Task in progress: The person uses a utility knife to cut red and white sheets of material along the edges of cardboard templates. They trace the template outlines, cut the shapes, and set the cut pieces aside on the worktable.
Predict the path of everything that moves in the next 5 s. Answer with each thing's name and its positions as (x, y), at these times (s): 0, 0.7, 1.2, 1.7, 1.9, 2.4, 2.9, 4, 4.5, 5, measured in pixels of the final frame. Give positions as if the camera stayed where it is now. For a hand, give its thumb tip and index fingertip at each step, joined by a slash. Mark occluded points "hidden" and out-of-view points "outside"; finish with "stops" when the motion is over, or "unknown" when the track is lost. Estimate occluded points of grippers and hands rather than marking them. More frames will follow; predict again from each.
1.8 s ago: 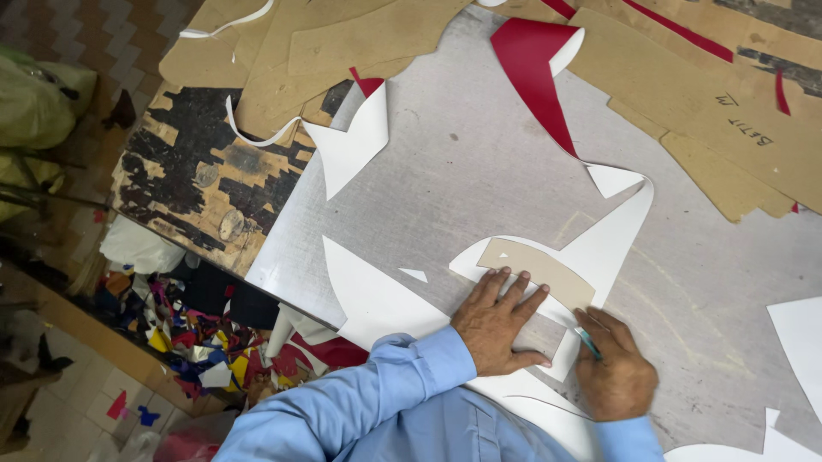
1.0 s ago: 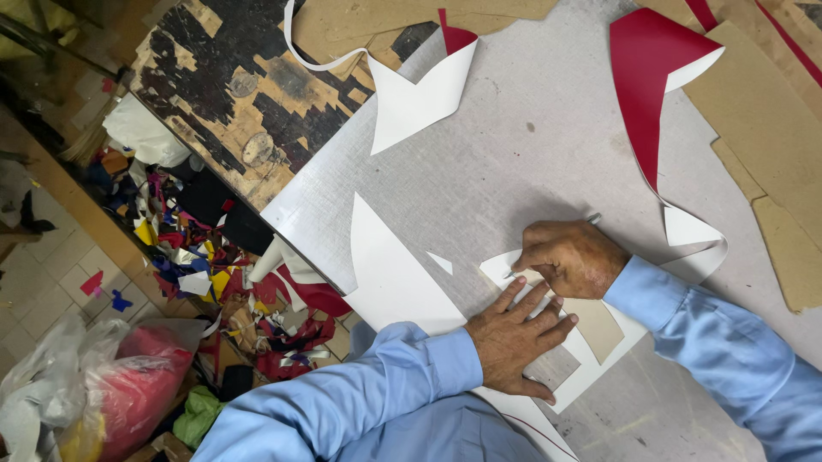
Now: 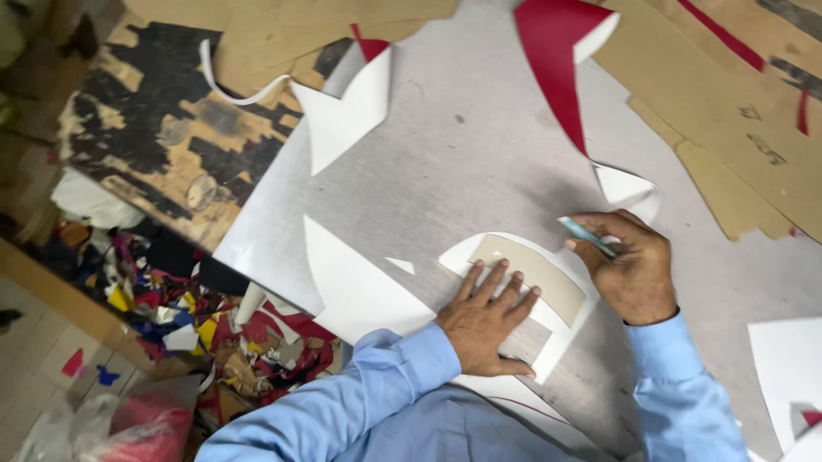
teal-handled utility knife: (587, 236) (573, 364) (576, 365) (581, 298) (562, 258) (573, 258) (616, 300) (611, 329) (593, 325) (597, 396)
small curved cardboard template with printed back: (533, 272) (536, 274) (540, 276) (539, 269) (517, 257) (522, 257) (540, 269) (562, 281) (553, 275) (565, 293)
left hand: (533, 375)/(535, 288) (536, 383)/(542, 294) (537, 383)/(546, 297) (541, 382)/(549, 298) (540, 379)/(541, 301) (539, 381)/(541, 300) (548, 391)/(551, 294) (548, 315)/(589, 305) (524, 297)/(585, 308) (528, 289)/(567, 286)
right hand: (577, 244)/(582, 224) (582, 348)/(581, 333) (581, 349)/(583, 336) (571, 304)/(570, 278) (533, 255)/(524, 240) (546, 255)/(537, 239) (592, 285)/(587, 270) (597, 339)/(620, 322) (587, 326)/(601, 310) (580, 387)/(594, 363)

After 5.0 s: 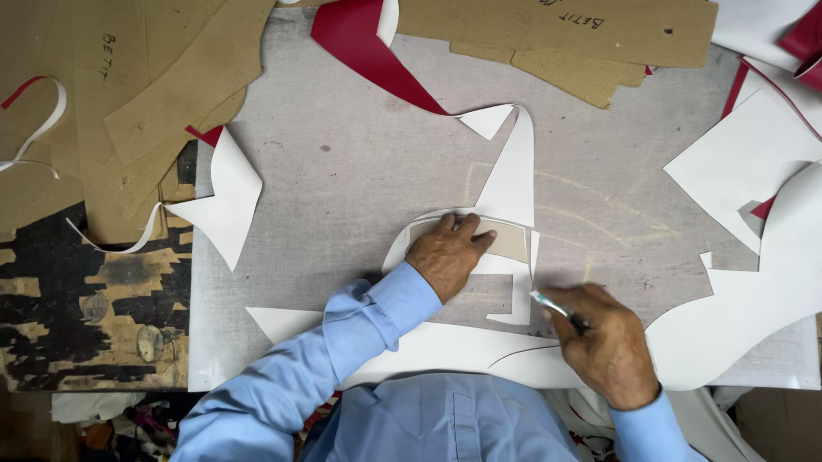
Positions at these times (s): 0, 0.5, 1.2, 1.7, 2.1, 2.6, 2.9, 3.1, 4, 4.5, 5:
teal-handled utility knife: (555, 308) (523, 288) (527, 288) (506, 274) (489, 262) (542, 273) (579, 290) (585, 291) (415, 285) (412, 284) (409, 284)
small curved cardboard template with printed back: (491, 239) (477, 235) (483, 237) (482, 246) (490, 245) (471, 247) (477, 250) (476, 250) (486, 245) stops
left hand: (460, 255)/(490, 232) (444, 257)/(451, 240) (433, 255)/(457, 242) (433, 237)/(476, 237) (468, 242)/(458, 243) (466, 237)/(452, 242) (470, 237)/(449, 237) (472, 237)/(444, 238) (474, 236)/(443, 241) (422, 246)/(472, 232) (439, 247)/(472, 235)
right hand: (539, 309)/(537, 283) (522, 282)/(520, 260) (519, 280)/(523, 265) (481, 289)/(459, 274) (434, 280)/(410, 273) (490, 273)/(464, 261) (557, 288)/(538, 275) (591, 294)/(578, 281) (413, 293)/(414, 269) (409, 291)/(411, 268) (406, 289)/(409, 268)

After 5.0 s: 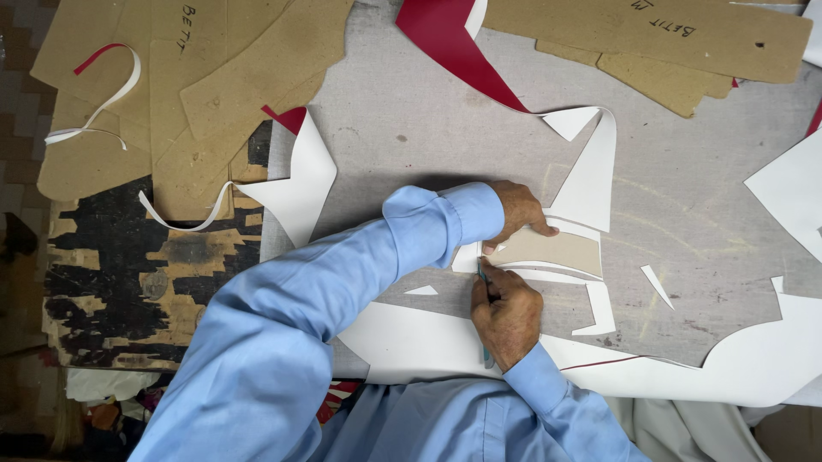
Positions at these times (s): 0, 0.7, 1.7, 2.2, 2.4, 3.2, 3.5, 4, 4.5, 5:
teal-handled utility knife: (484, 278) (485, 304) (620, 303) (653, 297) (779, 251) (518, 168) outside (599, 234) (667, 235) (681, 260)
small curved cardboard template with printed back: (546, 249) (542, 247) (615, 176) (656, 136) stops
curved red panel with white back: hidden hidden (720, 138) (666, 106) stops
long twisted red and white offcut: (533, 113) (533, 113) (533, 113) (514, 148) (463, 253) (408, 193) (397, 71) (437, 89) stops
white offcut with thin curled tail: (299, 187) (299, 187) (299, 187) (299, 187) (299, 187) (299, 187) (316, 202) (502, 252) (551, 241) (561, 249)
thin L-shaped white scrap: (586, 282) (586, 282) (598, 290) (624, 285) (697, 269) (732, 236) stops
left hand: (515, 243)/(548, 234) (495, 239)/(549, 231) (694, 115)/(748, 94) (577, 194)/(580, 179) (500, 343)/(490, 331) (317, 244)/(289, 209) (335, 185)/(317, 161) (444, 251)/(445, 234) (519, 261)/(496, 231) (514, 259)/(513, 239)
right hand: (481, 282)/(485, 262) (483, 301)/(481, 280) (607, 298)/(619, 283) (642, 288)/(652, 278) (719, 268)/(765, 238) (496, 173)/(492, 155) outside (553, 258)/(550, 253) (636, 240)/(639, 231) (650, 267)/(665, 256)

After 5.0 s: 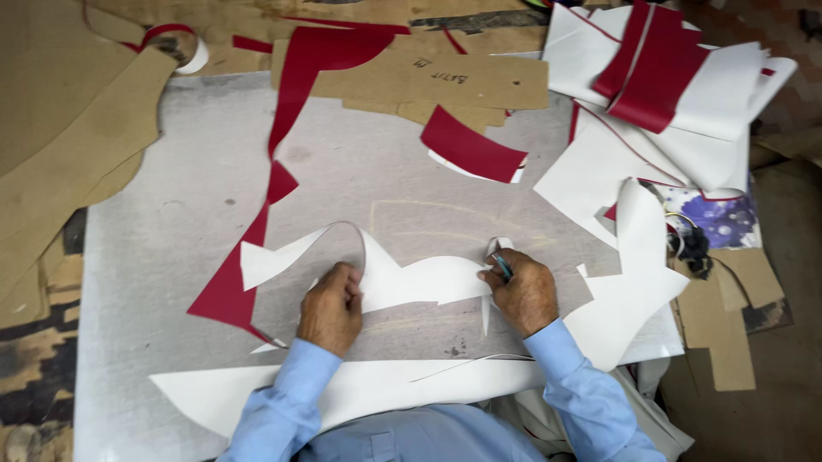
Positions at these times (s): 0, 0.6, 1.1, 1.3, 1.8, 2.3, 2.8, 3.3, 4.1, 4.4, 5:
teal-handled utility knife: (501, 266) (556, 271) (399, 259) (403, 260) (536, 251) (354, 294) (456, 297) (548, 280) (504, 277) (545, 197) (501, 292)
white offcut with thin curled tail: (405, 278) (398, 271) (364, 270) (365, 269) (386, 269) (376, 271) (365, 241) (365, 241) (365, 241) (365, 241) (380, 251)
small trimmed white strip: hidden hidden hidden hidden hidden hidden (437, 272) (445, 271) (480, 277) (494, 192) (622, 25)
left hand: (360, 297)/(354, 278) (375, 292)/(363, 255) (356, 302)/(355, 219) (348, 307)/(352, 221) (343, 309)/(353, 229) (340, 293)/(344, 217) (397, 300)/(412, 282) (406, 295)/(420, 273) (467, 285)/(459, 272) (413, 290)/(410, 291) (368, 246)/(347, 218)
right hand: (479, 278)/(489, 265) (560, 285)/(552, 270) (379, 268)/(361, 265) (394, 263)/(372, 260) (533, 259)/(521, 245) (354, 301)/(355, 279) (444, 306)/(417, 297) (543, 284)/(529, 270) (477, 294)/(474, 268) (506, 200)/(509, 203) (503, 317)/(490, 274)

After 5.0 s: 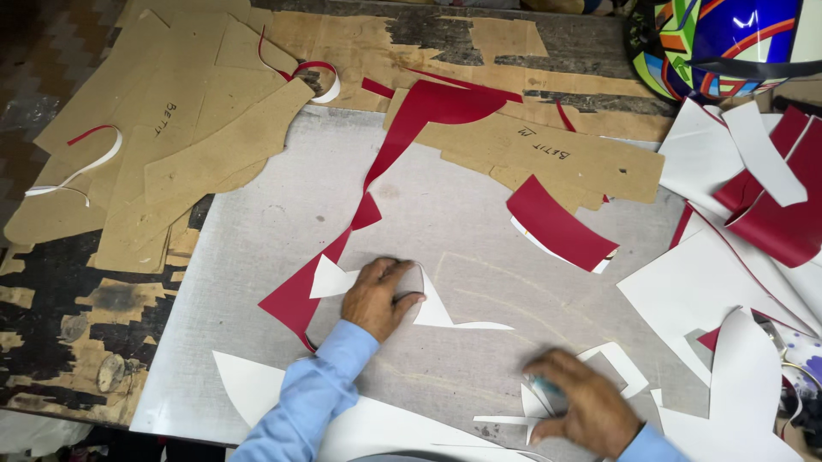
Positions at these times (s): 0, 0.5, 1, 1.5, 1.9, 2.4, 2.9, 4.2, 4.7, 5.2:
teal-handled utility knife: (545, 388) (607, 345) (523, 350) (412, 295) (519, 327) (599, 251) (598, 234) (524, 340) (540, 342) (733, 405)
curved red panel with white back: (560, 226) (560, 226) (560, 226) (560, 226) (560, 226) (539, 214) (544, 215) (468, 335) (470, 337) (462, 281)
long twisted red and white offcut: (366, 190) (366, 190) (342, 195) (368, 350) (319, 296) (386, 260) (398, 243) (400, 231) stops
white offcut with thin curled tail: (432, 309) (421, 276) hidden hidden hidden hidden hidden hidden hidden hidden
thin L-shaped white scrap: (609, 350) (553, 335) hidden hidden hidden hidden hidden hidden hidden hidden
left hand: (420, 299)/(409, 267) (447, 314)/(447, 309) (315, 265)/(305, 252) (278, 460)/(288, 452) (139, 260)/(151, 255) (395, 294)/(380, 257) (425, 306)/(382, 237) (422, 330)/(433, 298) (421, 322)/(438, 298) (404, 305)/(383, 259)
right hand: (541, 416)/(537, 364) (588, 352)/(594, 338) (499, 366)/(507, 350) (406, 303)/(396, 268) (484, 341)/(488, 324) (557, 259)/(580, 247) (560, 261)/(589, 236) (506, 344)/(534, 314) (512, 341)/(541, 328) (714, 394)/(723, 386)

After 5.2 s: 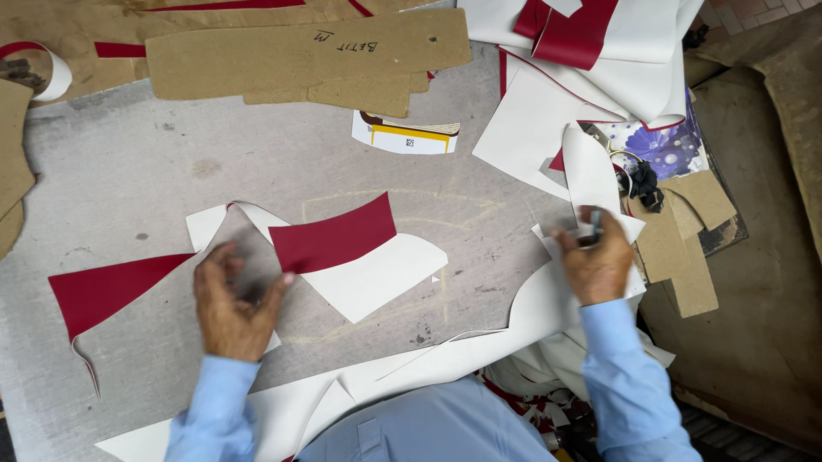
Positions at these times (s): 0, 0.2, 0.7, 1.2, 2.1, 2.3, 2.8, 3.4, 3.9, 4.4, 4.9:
teal-handled utility knife: (595, 226) (628, 234) (637, 227) (522, 280) (476, 205) (479, 237) (487, 310) (493, 314) (490, 313) (486, 309) (483, 308)
curved red panel with white back: (335, 237) (335, 237) (335, 237) (335, 237) (382, 240) (413, 344) stops
large white sheet: (366, 381) (370, 383) (353, 386) (226, 416) (167, 424) stops
left hand: (290, 289)/(243, 255) (282, 412)/(250, 363) (249, 416)/(230, 402) (71, 340)/(30, 310) (328, 276)/(325, 272) (367, 353)/(363, 344) (362, 355)/(364, 345) (353, 355)/(355, 348) (350, 358)/(352, 347) (377, 408)/(360, 370) (379, 409)/(362, 373)
right hand: (579, 224)/(584, 214) (594, 249)/(625, 217) (605, 233)/(622, 229) (504, 294)/(524, 288) (434, 241)/(435, 193) (437, 348)/(420, 306) (460, 321)/(466, 301) (458, 330)/(469, 319) (461, 331)/(473, 325) stops

